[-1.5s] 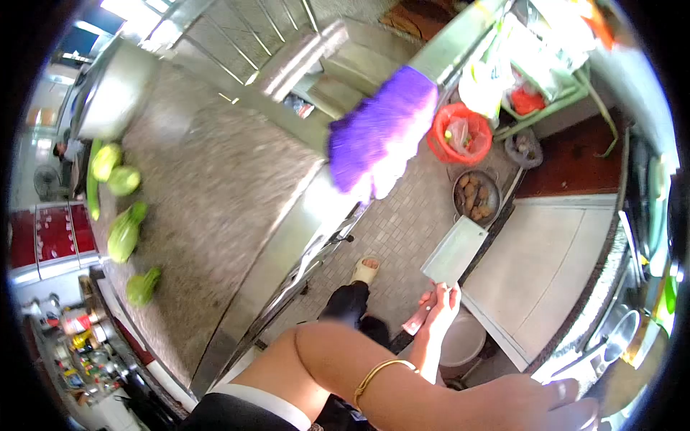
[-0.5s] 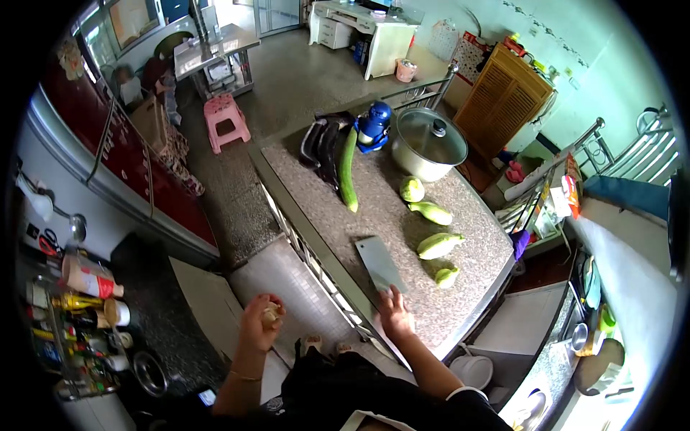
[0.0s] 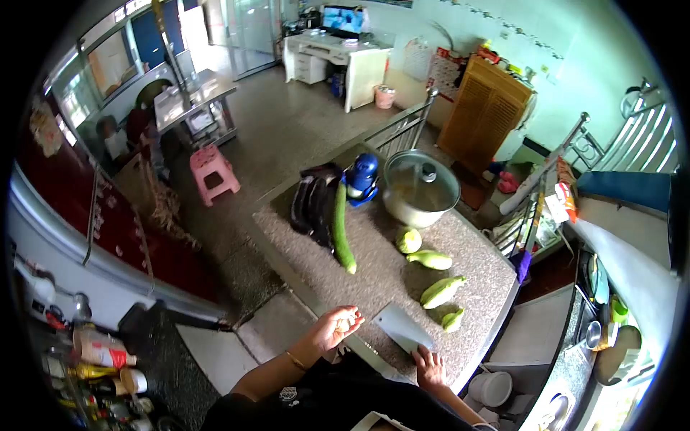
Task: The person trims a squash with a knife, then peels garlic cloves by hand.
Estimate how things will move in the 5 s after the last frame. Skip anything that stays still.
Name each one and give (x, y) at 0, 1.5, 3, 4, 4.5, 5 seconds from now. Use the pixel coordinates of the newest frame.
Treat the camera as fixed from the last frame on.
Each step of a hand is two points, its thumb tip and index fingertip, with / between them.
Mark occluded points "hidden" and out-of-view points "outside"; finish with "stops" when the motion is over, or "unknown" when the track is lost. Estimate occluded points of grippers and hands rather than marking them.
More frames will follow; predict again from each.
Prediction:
steel cleaver with reddish handle: (408, 332) (437, 328) stops
garlic cloves: (344, 323) (352, 312) (348, 298) hidden hidden (379, 255)
large pale green squash: (441, 292) (441, 292) (441, 292) (449, 293) (447, 288) (412, 279)
left hand: (348, 310)/(353, 310) (356, 305)/(369, 302) (354, 289)/(358, 288) (381, 281)/(384, 274) (380, 271)/(377, 265) (398, 266)/(410, 261)
right hand: (420, 365)/(414, 352) (602, 376)/(537, 390) (431, 280)/(468, 278) (435, 299)/(458, 309) (437, 298)/(449, 300) (393, 293)/(424, 287)

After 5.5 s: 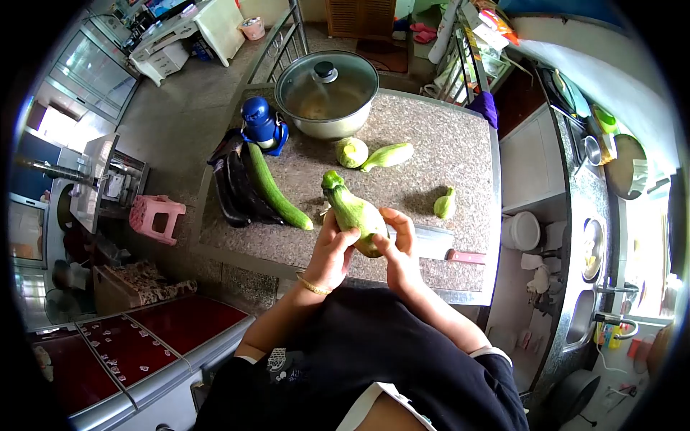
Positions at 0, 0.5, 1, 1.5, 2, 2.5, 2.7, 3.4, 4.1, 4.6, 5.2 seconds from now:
large pale green squash: (356, 215) (365, 211) (359, 229) (351, 220) (369, 230) (380, 232) (367, 229) (376, 220) (379, 221) (384, 227) (359, 214)
left hand: (355, 229)/(354, 199) (363, 231)/(354, 203) (340, 214)/(354, 207) (334, 210)/(340, 187) (352, 232)/(349, 197) (357, 235)/(354, 201) (339, 217)/(347, 201) (348, 229)/(348, 194) (353, 235)/(348, 194) (359, 237)/(348, 197) (327, 204)/(332, 187)
right hand: (376, 238)/(386, 213) (383, 232)/(386, 226) (386, 217)/(386, 216) (386, 239)/(368, 218) (381, 244)/(366, 227) (393, 228)/(367, 231) (387, 230)/(390, 226) (378, 241)/(372, 218) (379, 249)/(375, 219) (383, 239)/(382, 217) (379, 233)/(364, 215)

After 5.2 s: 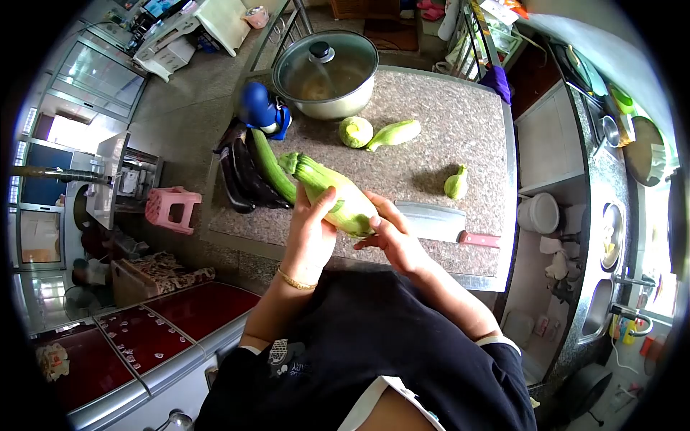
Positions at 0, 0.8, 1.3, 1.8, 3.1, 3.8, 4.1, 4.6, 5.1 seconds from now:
steel cleaver with reddish handle: (439, 223) (439, 223) (439, 223) (439, 223) (439, 223) (424, 225) (414, 221) (425, 218) (403, 211)
large pale green squash: (334, 195) (353, 204) (348, 204) (338, 200) (325, 199) (328, 209) (323, 206) (306, 207) (313, 207)
left hand: (318, 185)/(327, 167) (330, 193)/(343, 174) (322, 189)/(342, 177) (299, 184)/(331, 177) (296, 184)/(321, 180) (314, 196)/(332, 187) (297, 197)/(327, 187) (280, 201)/(312, 192) (289, 204)/(320, 194)
right hand: (376, 214)/(363, 196) (368, 218)/(361, 206) (369, 216)/(380, 185) (389, 200)/(388, 191) (396, 213)/(396, 200) (461, 242)/(458, 222) (454, 249)/(447, 230) (440, 247)/(447, 224) (418, 246)/(423, 238)

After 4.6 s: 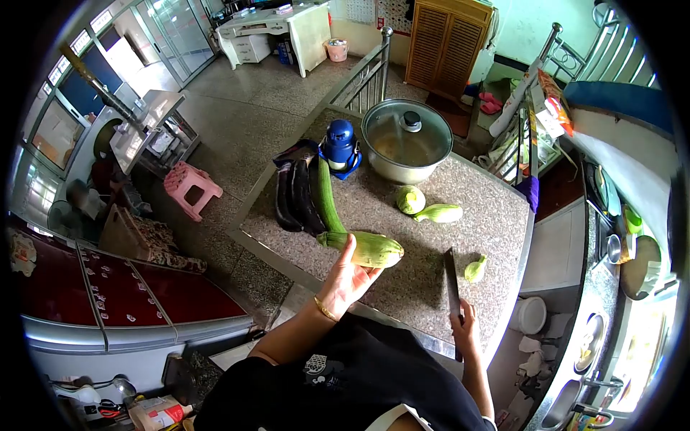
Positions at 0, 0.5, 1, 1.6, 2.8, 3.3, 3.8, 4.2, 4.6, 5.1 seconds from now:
steel cleaver with reddish handle: (453, 289) (444, 278) (447, 273) (450, 271) (424, 272) (429, 280) (445, 271) (427, 274) (422, 274) (439, 286)
large pale green squash: (367, 249) (373, 251) (378, 257) (380, 259) (377, 260) (377, 271) (389, 267) (381, 268) (379, 278) (387, 277)
left hand: (349, 235)/(373, 238) (357, 241)/(380, 242) (363, 247)/(376, 247) (368, 249)/(374, 250) (368, 252)/(382, 252) (376, 272)/(379, 265) (368, 256)/(394, 255) (374, 260)/(391, 258) (372, 264)/(390, 268) (367, 261)/(395, 263)
right hand: (451, 316)/(462, 300) (438, 311)/(443, 305) (438, 307)/(441, 303) (437, 311)/(443, 304) (425, 321)/(431, 298) (419, 311)/(423, 293) (430, 307)/(437, 296) (425, 320)/(433, 298) (421, 319)/(428, 294) (432, 324)/(438, 306)

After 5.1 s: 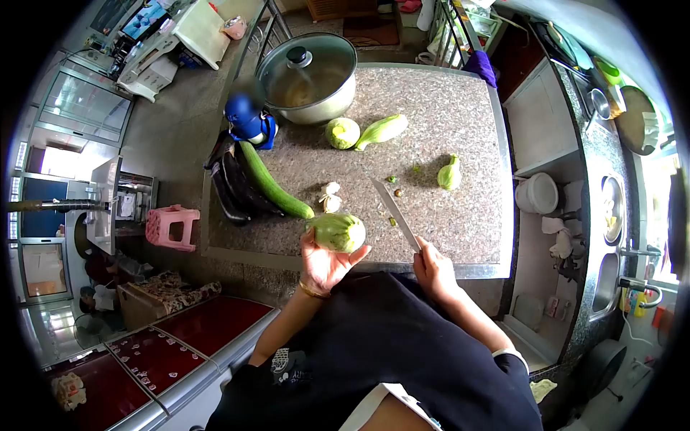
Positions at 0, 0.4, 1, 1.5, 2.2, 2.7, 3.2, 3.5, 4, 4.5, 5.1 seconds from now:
steel cleaver with reddish handle: (398, 219) (381, 230) (388, 224) (389, 227) (433, 213) (445, 223) (463, 236) (503, 221) (500, 190) (351, 232) (351, 249)
large pale green squash: (339, 232) (351, 228) (343, 243) (354, 244) (367, 190) (443, 117) stops
small pale green squash: (448, 175) (448, 175) (448, 175) (448, 175) (448, 175) (448, 175) (448, 175) (461, 189) (404, 186) (334, 240) (350, 232)
left hand: (308, 226)/(340, 213) (361, 234)/(342, 212) (359, 246)/(342, 225) (368, 250)/(346, 231) (386, 179)/(375, 177) (453, 117)/(439, 110) (448, 141)/(464, 129) (460, 185)/(473, 188) (414, 199)/(414, 179) (361, 242)/(358, 239) (360, 246)/(359, 240)
right hand: (418, 257)/(416, 236) (416, 261)/(408, 240) (414, 256)/(408, 236) (415, 260)/(411, 241) (444, 250)/(446, 233) (452, 259)/(456, 243) (474, 266)/(473, 260) (492, 257)/(499, 245) (479, 226)/(485, 216) (393, 255)/(381, 237) (394, 265)/(379, 253)

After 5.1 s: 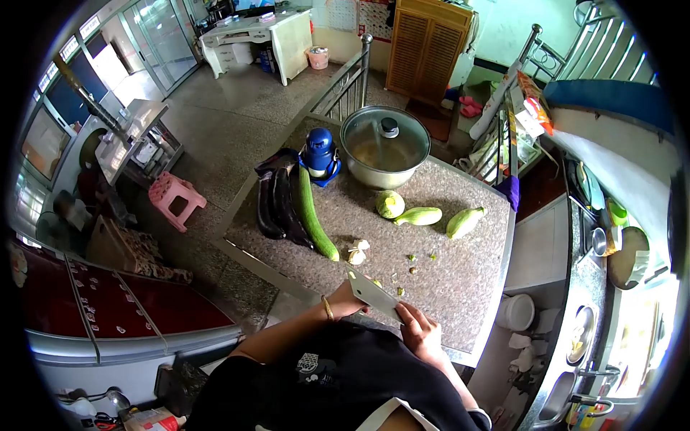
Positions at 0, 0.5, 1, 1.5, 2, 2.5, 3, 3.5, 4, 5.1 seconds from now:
steel cleaver with reddish handle: (376, 297) (368, 295) (375, 297) (369, 300) (364, 305) (366, 304) (373, 299) (427, 290) (443, 296) (465, 299)
small pale green squash: (375, 284) (376, 285) (378, 285) (376, 286) (376, 284) (381, 282) (379, 282) (369, 265) (403, 258) (461, 201)
left hand: (376, 299)/(377, 294) (377, 307)/(379, 303) (376, 297)/(378, 292) (375, 301)/(378, 293) (378, 294)/(382, 285) (381, 295)/(384, 279) (382, 297)/(381, 283) (352, 247)/(378, 256) (389, 245)/(393, 250) (450, 261)/(452, 253)
right hand: (404, 321)/(400, 307) (399, 322)/(398, 303) (397, 331)/(396, 303) (398, 330)/(396, 306) (397, 326)/(396, 305) (397, 327)/(398, 304) (400, 326)/(400, 304) (424, 316)/(423, 319) (437, 316)/(435, 319) (455, 318)/(455, 319)

